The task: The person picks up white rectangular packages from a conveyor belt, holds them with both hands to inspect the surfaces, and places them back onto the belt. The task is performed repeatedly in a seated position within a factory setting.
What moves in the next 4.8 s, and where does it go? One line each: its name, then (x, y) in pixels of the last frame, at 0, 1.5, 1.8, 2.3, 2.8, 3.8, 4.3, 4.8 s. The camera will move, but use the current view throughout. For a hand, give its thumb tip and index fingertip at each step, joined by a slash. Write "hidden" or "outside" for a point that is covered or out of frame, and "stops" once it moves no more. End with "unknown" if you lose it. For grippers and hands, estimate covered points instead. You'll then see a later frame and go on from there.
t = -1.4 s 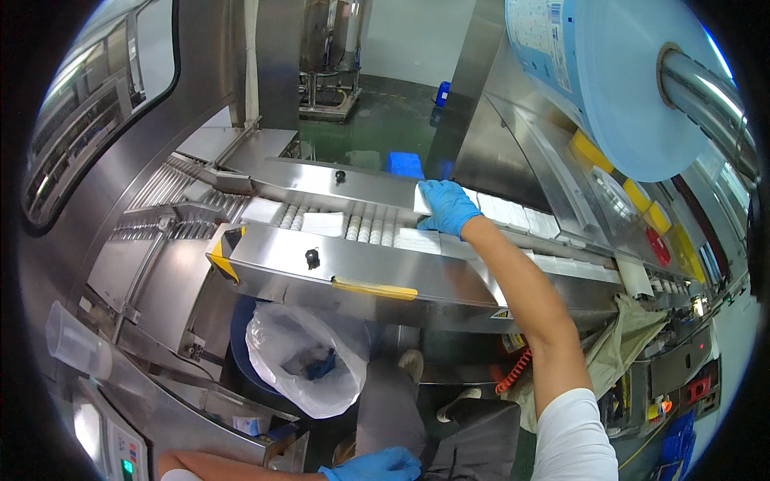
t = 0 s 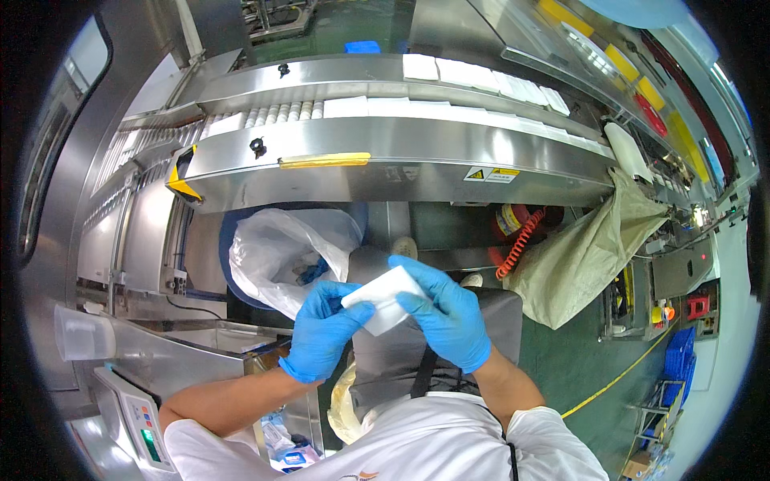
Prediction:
white rectangular package: (386, 299) (386, 319) (384, 314) (377, 315) (374, 315) (375, 308) stops
left hand: (367, 311)/(359, 295) (369, 332)/(365, 308) (367, 323)/(362, 300) (361, 319)/(361, 291) stops
right hand: (404, 300)/(402, 262) (406, 327)/(396, 302) (402, 331)/(397, 295) (385, 344)/(377, 305) (390, 316)/(378, 300) (391, 298)/(381, 291) (393, 297)/(383, 292) (390, 306)/(380, 293)

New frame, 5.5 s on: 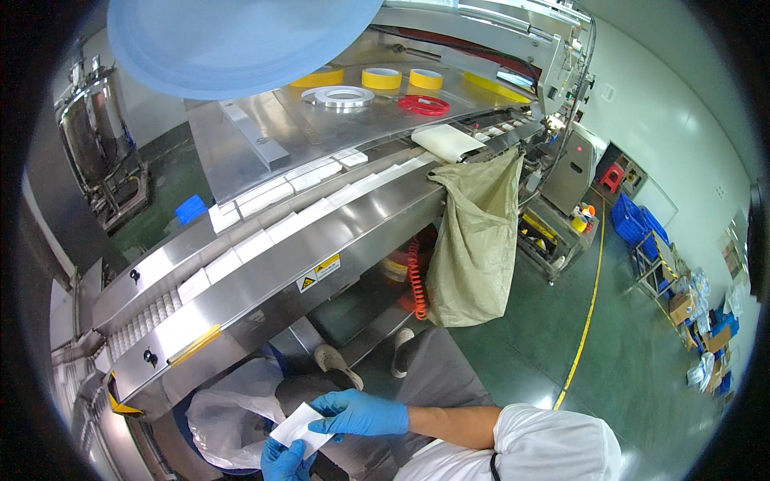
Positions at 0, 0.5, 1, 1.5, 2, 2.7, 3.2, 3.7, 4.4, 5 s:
white rectangular package: (303, 430) (304, 430) (305, 430) (306, 431) (309, 429) (306, 428) (305, 423) (302, 380) (150, 278) hidden
left hand: (299, 445)/(293, 427) (299, 445)/(293, 427) (300, 445)/(296, 428) (302, 446)/(297, 429) (305, 443)/(296, 430) (303, 444)/(295, 427) (307, 444)/(299, 423) (339, 454)/(334, 438) (373, 462)/(371, 456) (376, 473)/(372, 461)
right hand: (315, 426)/(304, 417) (311, 422)/(306, 420) (312, 417)/(309, 422) (316, 415)/(310, 419) (317, 415)/(312, 412) (317, 415)/(312, 413) (313, 408)/(309, 411) (318, 366)/(310, 365) (158, 267)/(166, 275) (309, 378)/(298, 368)

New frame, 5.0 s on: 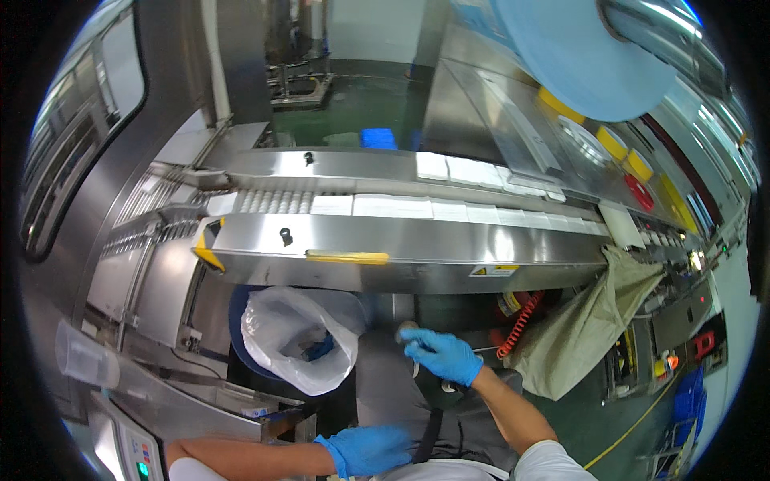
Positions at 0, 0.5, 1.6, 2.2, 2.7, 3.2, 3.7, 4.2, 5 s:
left hand: (406, 458)/(407, 446) (383, 461)/(386, 445) (366, 467)/(376, 454) (361, 472)/(373, 459) (352, 469)/(368, 458) (341, 470)/(358, 460) (333, 472)/(353, 462) (332, 474)/(356, 466) (339, 475)/(360, 467)
right hand: (416, 347)/(411, 333) (466, 377)/(458, 376) (432, 393)/(430, 397) (435, 390)/(431, 395) (432, 394)/(430, 396) (434, 390)/(429, 396) (427, 389)/(425, 393) (429, 391)/(427, 394) (431, 394)/(429, 396)

